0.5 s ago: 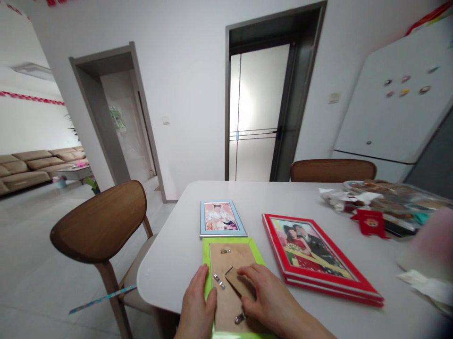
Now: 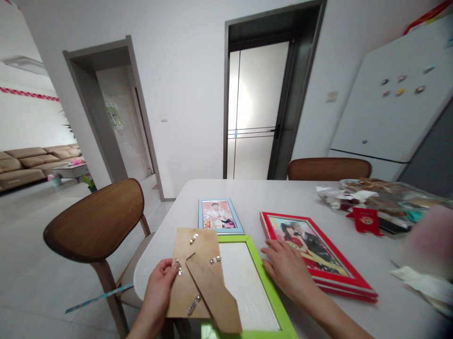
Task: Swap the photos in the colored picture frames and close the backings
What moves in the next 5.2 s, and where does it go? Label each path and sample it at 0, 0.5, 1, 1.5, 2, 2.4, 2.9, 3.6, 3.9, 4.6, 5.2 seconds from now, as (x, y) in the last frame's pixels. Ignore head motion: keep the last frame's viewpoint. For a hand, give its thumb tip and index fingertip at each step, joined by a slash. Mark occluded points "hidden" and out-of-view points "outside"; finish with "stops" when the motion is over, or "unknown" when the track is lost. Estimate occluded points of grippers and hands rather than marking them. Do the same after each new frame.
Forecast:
lime green picture frame: (241, 284) (241, 284) (244, 285) (253, 276) (250, 287) (249, 286) (245, 283) stops
brown backing board of green frame: (198, 273) (166, 272) (163, 273) (163, 273) (163, 273) (163, 273) (163, 273) (163, 273) (163, 273) (167, 272) (212, 271)
photo of woman in yellow dress: (242, 284) (242, 284) (244, 284) (226, 259) (201, 280) (201, 280) (197, 252) (247, 279) stops
red picture frame: (333, 292) (342, 280) (336, 279) stops
left hand: (181, 263)/(179, 266) (151, 264)/(147, 262) (223, 312)/(226, 285) (228, 291)/(225, 255) (172, 299)/(172, 279) (187, 316)/(193, 285) (188, 279)/(192, 257) (227, 318)/(230, 284) (228, 323)/(235, 293) (149, 307)/(155, 277) (204, 308)/(203, 281)
right hand: (265, 260)/(259, 255) (287, 257)/(278, 248) (268, 268)/(264, 245) (264, 255)/(265, 231) (270, 268)/(264, 255) (262, 268)/(255, 252) (223, 259)/(222, 245) (261, 261)/(247, 247) (258, 257)/(245, 246) (193, 299)/(191, 276) (238, 302)/(226, 277)

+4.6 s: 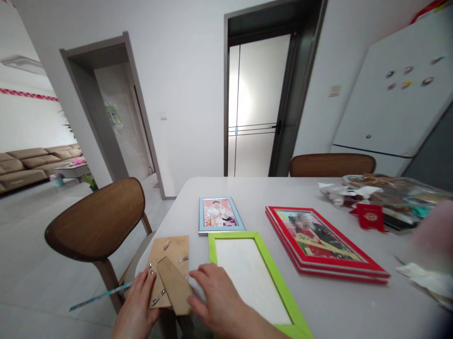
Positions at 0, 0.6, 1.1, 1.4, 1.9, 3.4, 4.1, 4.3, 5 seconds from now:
brown backing board of green frame: (167, 271) (213, 271) (248, 276) (248, 277) (250, 278) (250, 274) (248, 283) (243, 279) (247, 278)
left hand: (150, 305)/(157, 275) (205, 307)/(204, 280) (237, 318)/(239, 301) outside/(242, 307) outside/(241, 311) outside/(240, 322) outside/(240, 321) outside/(239, 322) outside/(239, 324)
right hand: (194, 297)/(192, 275) (240, 300)/(227, 276) (275, 314)/(260, 289) (271, 278)/(259, 265) (269, 269)/(261, 269) (235, 246)/(231, 248) (231, 246)/(230, 249) (230, 277)/(226, 283) (235, 282)/(226, 286)

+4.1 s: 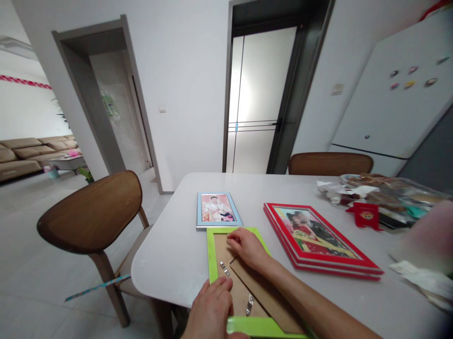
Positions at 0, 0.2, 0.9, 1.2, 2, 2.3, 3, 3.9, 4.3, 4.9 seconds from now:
lime green picture frame: (248, 280) (242, 277) (244, 277) (242, 275) (273, 248) (313, 223) (314, 232) stops
brown backing board of green frame: (247, 279) (242, 275) (243, 274) (241, 272) (260, 232) hidden hidden hidden hidden hidden
light blue picture frame: (218, 209) (218, 209) (218, 209) (218, 209) (218, 209) (218, 209) (220, 208) (220, 248) (224, 259) (230, 266)
brown backing board of blue frame: hidden hidden hidden hidden hidden hidden hidden (226, 249) (225, 256) (230, 262)
left hand: outside/(236, 314) outside/(235, 316) outside/(235, 318) outside/(234, 317) (291, 287)/(263, 257) (298, 247)/(275, 220) (243, 233)/(237, 218) (212, 253)/(203, 234) (201, 289)/(192, 266) (225, 317)/(224, 303)
right hand: (229, 242)/(227, 244) (227, 272)/(223, 277) (232, 277)/(223, 280) (264, 322)/(248, 326) (279, 264)/(258, 257) (336, 225)/(324, 218) (304, 228)/(294, 220) (255, 260)/(250, 239) (237, 286)/(229, 266) (233, 293)/(227, 295)

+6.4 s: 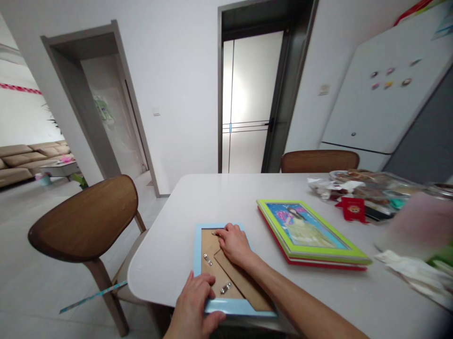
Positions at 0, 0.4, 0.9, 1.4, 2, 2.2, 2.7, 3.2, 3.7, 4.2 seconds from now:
light blue picture frame: (228, 267) (228, 267) (227, 264) (238, 261) (237, 264) (236, 259) (238, 265) stops
brown backing board of blue frame: (227, 265) (225, 266) (225, 262) (212, 255) (172, 265) (162, 263) stops
pink photo of person in white: hidden hidden hidden hidden (236, 260) (236, 257) (196, 251) (198, 262) (196, 261) (223, 249)
left hand: (220, 315)/(217, 302) (222, 317)/(218, 303) (224, 313)/(221, 300) (194, 258)/(191, 247) (161, 267)/(156, 251) (217, 286)/(209, 255) (184, 263)/(181, 249) (182, 282)/(178, 273) (203, 302)/(206, 270) (211, 259)/(210, 245)
right hand: (220, 236)/(216, 233) (246, 254)/(237, 252) (239, 277)/(234, 260) (236, 264)/(227, 248) (260, 254)/(256, 234) (256, 251)/(257, 228) (261, 256)/(260, 237) (261, 260)/(257, 245) (215, 261)/(213, 237) (239, 244)/(241, 230)

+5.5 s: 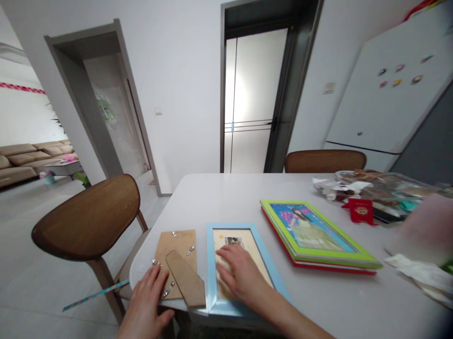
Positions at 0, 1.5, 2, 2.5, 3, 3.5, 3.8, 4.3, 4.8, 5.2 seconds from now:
light blue picture frame: (241, 266) (241, 264) (242, 266) (240, 265) (243, 264) (243, 271) (241, 267) (249, 257) (332, 214) (333, 221)
brown backing board of blue frame: (175, 264) (241, 262) (242, 263) (240, 262) (242, 262) (242, 272) (241, 265) (255, 256) hidden hidden
pink photo of person in white: (239, 262) hidden hidden hidden hidden hidden hidden hidden (362, 211) (344, 219)
left hand: (165, 306)/(170, 273) (240, 323)/(235, 299) (240, 320)/(235, 299) (236, 322)/(233, 296) (237, 321)/(235, 296) (237, 326)/(234, 296) (237, 323)/(234, 297) (248, 303)/(242, 291) (290, 231)/(259, 210) (306, 243)/(286, 222)
right hand: (219, 268)/(214, 256) (258, 258)/(251, 251) (251, 261)/(241, 256) (227, 269)/(222, 270) (228, 230)/(230, 232) (231, 232)/(231, 235) (252, 303)/(244, 310) (282, 264)/(273, 250) (326, 227)/(313, 212) (344, 223)/(332, 216)

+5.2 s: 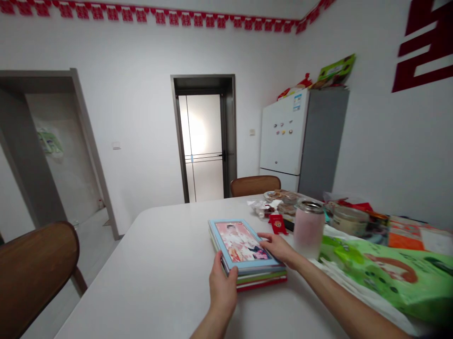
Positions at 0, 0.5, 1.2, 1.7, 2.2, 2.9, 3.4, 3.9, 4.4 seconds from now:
lime green picture frame: (255, 277) (216, 275) (163, 246) stops
light blue picture frame: (241, 244) (207, 245) (148, 248) (148, 248) (148, 248) (161, 263) (187, 319) outside (183, 338)
brown backing board of blue frame: hidden hidden hidden hidden hidden hidden (187, 315) (182, 338) (182, 334)
pink photo of person in white: (241, 242) (206, 244) (146, 245) (146, 245) (146, 245) (159, 261) hidden hidden hidden
red picture frame: (258, 282) (220, 279) (157, 273) stops
red picture frame: (260, 285) (219, 282) (158, 277) stops
left hand: (234, 268)/(222, 250) (199, 276)/(191, 256) (136, 255)/(135, 252) (156, 252)/(141, 222) (133, 237)/(149, 270) (150, 276)/(154, 272) outside/(198, 328) outside/(180, 336) outside/(149, 319)
right hand: (260, 241)/(254, 236) (230, 251)/(225, 247) (185, 237)/(191, 225) (161, 252)/(167, 220) (175, 228)/(172, 262) (161, 295)/(155, 282) (205, 280)/(202, 264) (204, 319)/(206, 286) (202, 306)/(196, 304)

